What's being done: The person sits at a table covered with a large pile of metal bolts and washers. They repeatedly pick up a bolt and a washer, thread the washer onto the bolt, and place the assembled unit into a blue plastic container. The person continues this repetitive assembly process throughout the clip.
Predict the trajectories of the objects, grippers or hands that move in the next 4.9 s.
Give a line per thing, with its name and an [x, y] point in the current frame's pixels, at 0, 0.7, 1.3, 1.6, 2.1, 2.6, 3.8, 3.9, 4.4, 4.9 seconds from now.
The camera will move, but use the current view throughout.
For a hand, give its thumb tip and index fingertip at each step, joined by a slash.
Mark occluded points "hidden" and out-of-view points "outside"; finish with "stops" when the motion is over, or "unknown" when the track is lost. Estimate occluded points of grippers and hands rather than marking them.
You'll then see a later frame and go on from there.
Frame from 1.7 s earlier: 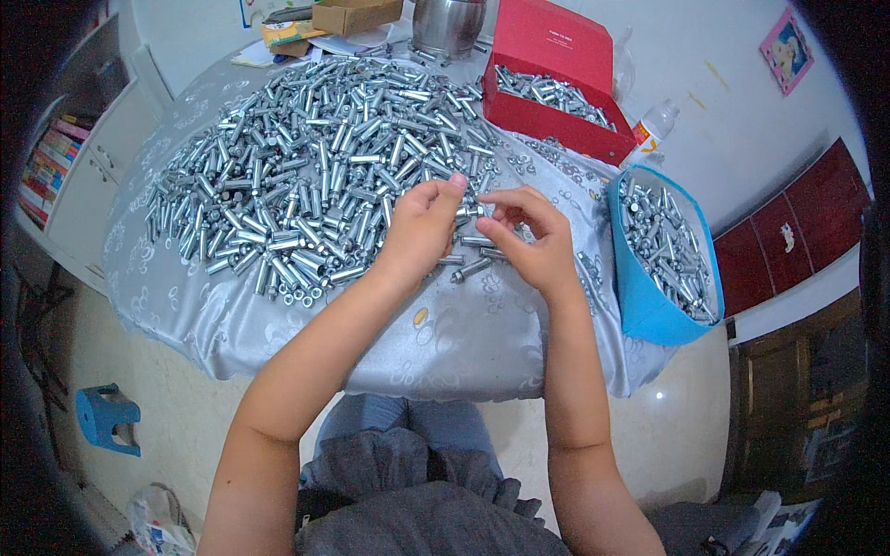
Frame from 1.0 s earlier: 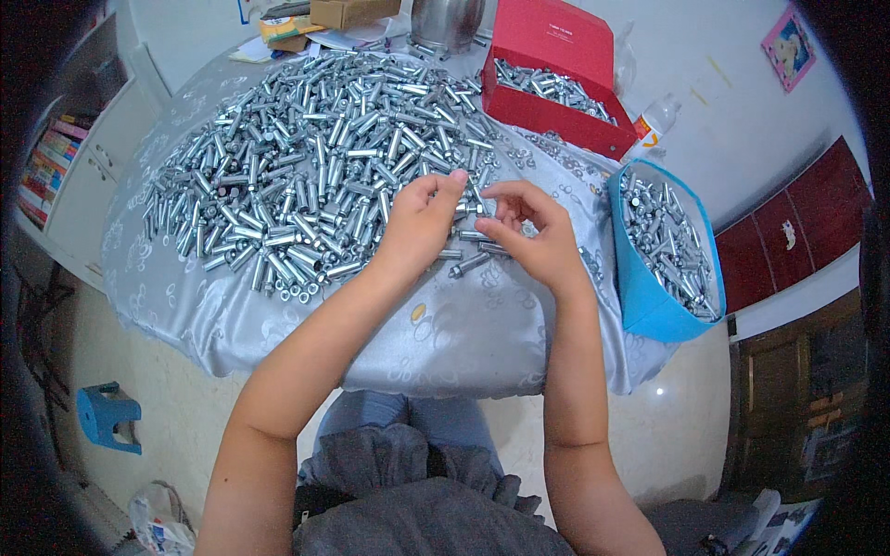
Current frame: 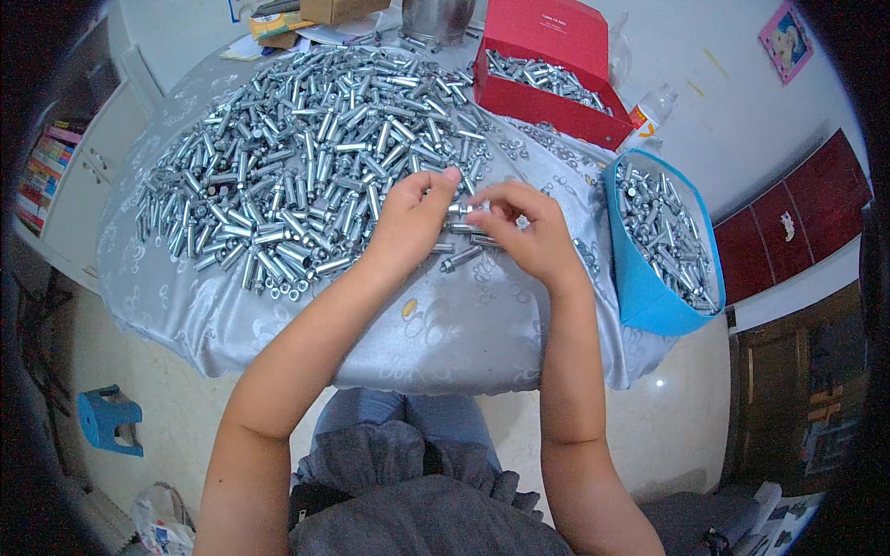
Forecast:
left hand: [457, 172]/[456, 198] [456, 173]/[455, 201] [467, 195]/[462, 196] [470, 222]/[470, 228] [410, 136]/[466, 164] [478, 196]/[516, 248] [506, 248]/[523, 289] [507, 247]/[524, 290] [525, 276]/[541, 309] [531, 283]/[542, 314]
right hand: [471, 228]/[478, 205] [463, 225]/[471, 207] [485, 195]/[480, 239] [598, 160]/[579, 183] [594, 163]/[581, 185] [535, 147]/[529, 160] [435, 61]/[474, 65] [430, 60]/[466, 64] [366, 59]/[418, 46] [362, 52]/[401, 44]

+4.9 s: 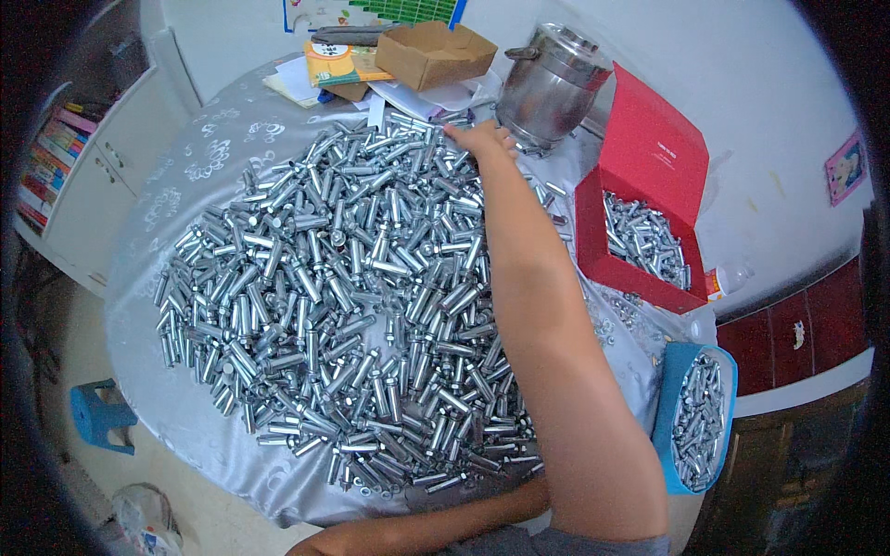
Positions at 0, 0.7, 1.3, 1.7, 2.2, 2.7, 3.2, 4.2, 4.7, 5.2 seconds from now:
silver expansion bolt: hidden hidden hidden hidden hidden hidden hidden [634, 325] [634, 343] [645, 362]
left hand: [584, 467]/[582, 483] [592, 465]/[589, 479] [595, 462]/[593, 474] [598, 462]/[594, 472] [597, 465]/[596, 472] [602, 472]/[601, 477] [600, 471]/[600, 474] [581, 447]/[587, 442] [542, 405]/[548, 395] [530, 396]/[533, 387]
right hand: [446, 129]/[490, 124] [435, 111]/[439, 101] [391, 126]/[409, 118] [403, 126]/[420, 117] [342, 123]/[353, 109] [330, 135]/[338, 125] [286, 166]/[291, 151] [631, 311]/[629, 327] [627, 345]/[625, 333] [637, 355]/[632, 342]

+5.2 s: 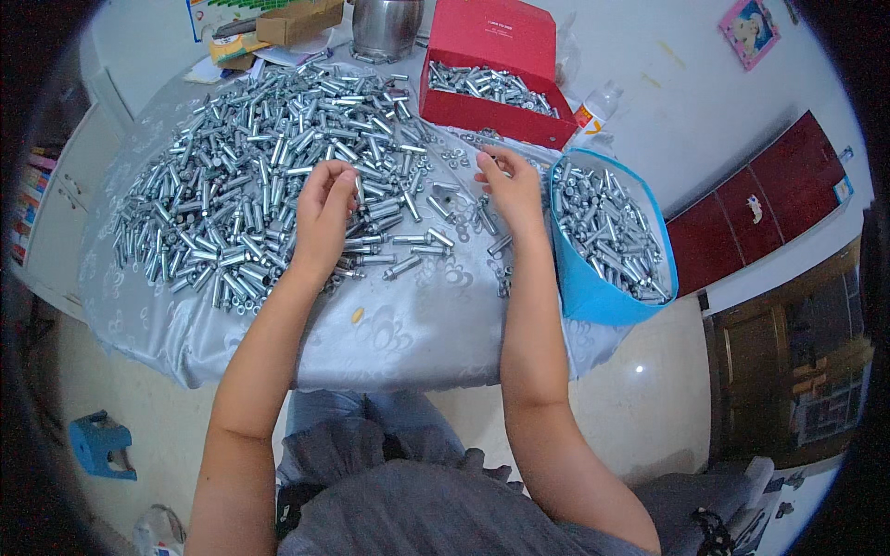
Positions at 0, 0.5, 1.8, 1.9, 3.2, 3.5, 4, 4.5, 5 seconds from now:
silver expansion bolt: [501, 165] [506, 168] [479, 174] [476, 176] [466, 181] [470, 180] [469, 182] [474, 186] [470, 195]
left hand: [348, 172]/[358, 174] [275, 154]/[267, 142] [229, 179]/[228, 166] [222, 190]/[228, 178] [218, 181]/[214, 167] [226, 183]/[220, 153] [236, 164]/[242, 126] [242, 140]/[251, 102] [267, 104]/[274, 90]
right hand: [483, 155]/[481, 153] [487, 156]/[490, 157] [462, 167]/[467, 165] [458, 170]/[464, 167] [447, 178]/[452, 172] [450, 175]/[455, 170] [450, 178]/[455, 173] [452, 180]/[459, 177] [450, 188]/[456, 182]

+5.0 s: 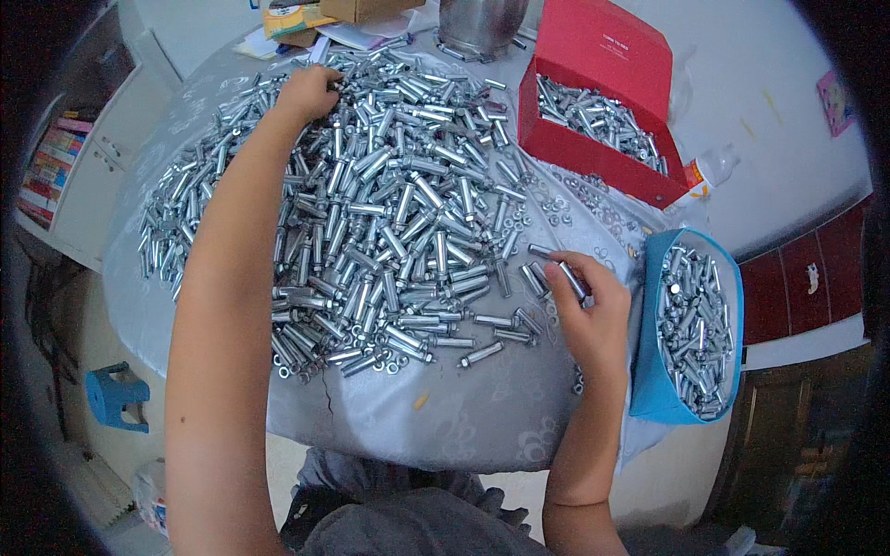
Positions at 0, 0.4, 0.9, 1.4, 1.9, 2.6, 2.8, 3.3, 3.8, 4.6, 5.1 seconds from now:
silver expansion bolt: [574, 282] [565, 280] [533, 272] [520, 269] [545, 264] [523, 253] [517, 250] [510, 258] [485, 258] [475, 253] [491, 280]
small metal washer: hidden hidden hidden hidden hidden hidden hidden hidden hidden [551, 289] [517, 287]
left hand: [329, 93]/[339, 77] [324, 90]/[326, 85] [358, 137]/[348, 126] [402, 180]/[387, 164] [501, 242]/[493, 200] [494, 251]/[490, 215] [493, 248]/[493, 222] [500, 255]/[500, 254] [488, 244]/[494, 261] [477, 243]/[479, 258] [502, 271]/[498, 284]
right hand: [553, 271]/[560, 259] [548, 272]/[551, 260] [518, 277]/[519, 258] [516, 276]/[513, 256] [556, 250]/[543, 249] [548, 252]/[536, 246] [542, 254]/[530, 245] [532, 261]/[525, 243] [607, 234]/[604, 228] [554, 297]/[559, 280] [525, 301]/[526, 279]

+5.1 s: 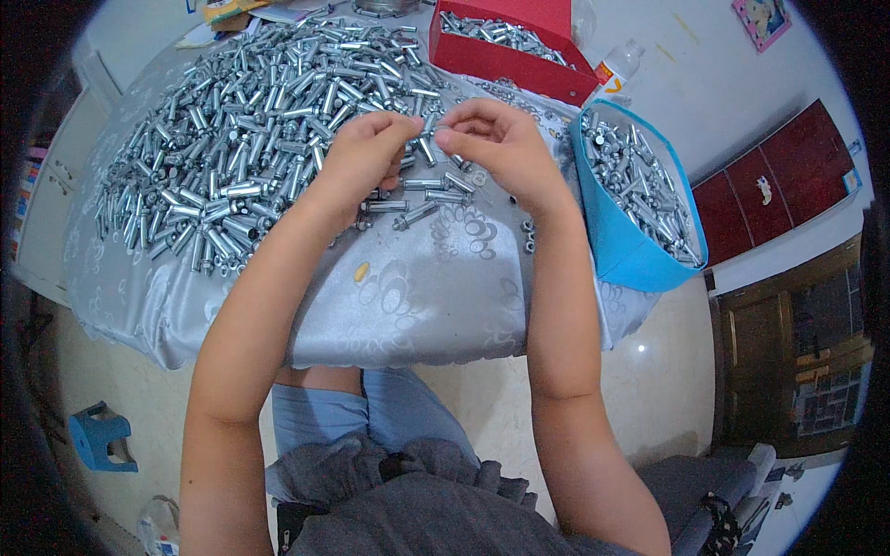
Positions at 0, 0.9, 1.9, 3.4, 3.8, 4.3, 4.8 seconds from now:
silver expansion bolt: [410, 135] [397, 142] [397, 127] [399, 132] [400, 137] [413, 154] [422, 146]
left hand: [418, 122]/[418, 140] [405, 119]/[414, 134] [402, 108]/[410, 133] [406, 112]/[406, 135] [413, 117]/[407, 140] [432, 127]/[424, 159] [429, 131]/[427, 156]
right hand: [443, 141]/[442, 129] [427, 138]/[428, 127] [457, 135]/[449, 124] [425, 128]/[422, 119] [424, 136]/[425, 120] [423, 162]/[423, 138] [501, 125]/[506, 122]

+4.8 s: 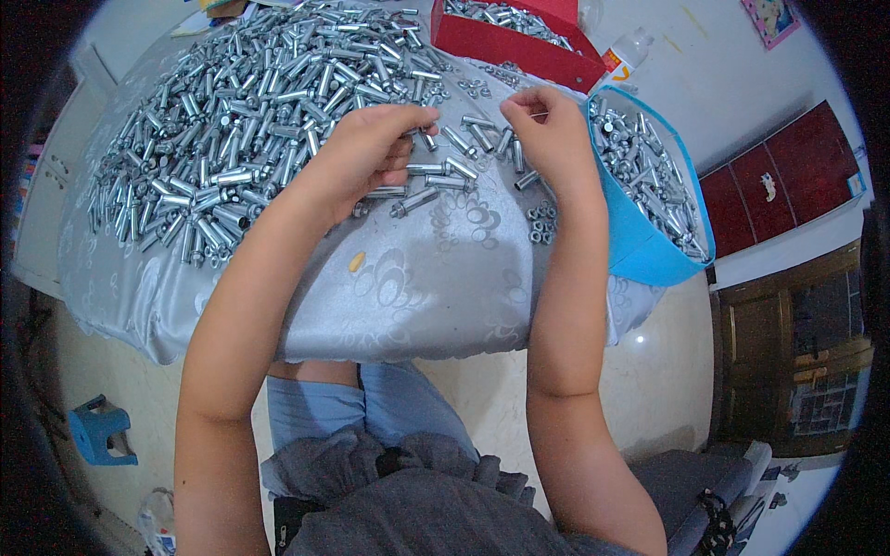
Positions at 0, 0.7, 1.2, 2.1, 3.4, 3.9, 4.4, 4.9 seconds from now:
silver expansion bolt: [421, 129] [421, 131] [423, 132] [426, 135] [400, 120] stops
small hex nut: hidden hidden [533, 160] [443, 129] [417, 114] stops
left hand: [430, 113]/[428, 140] [429, 113]/[425, 138] [432, 115]/[421, 139] [430, 118]/[418, 140] [404, 90]/[399, 121] [399, 85]/[399, 112] [402, 83]/[405, 108] [400, 77]/[400, 99]
right hand: [506, 109]/[511, 107] [542, 161]/[542, 151] [541, 171]/[538, 162] [447, 132]/[441, 119] [426, 127]/[421, 105] [420, 127]/[420, 106] [424, 121]/[425, 112] [418, 123]/[423, 120]

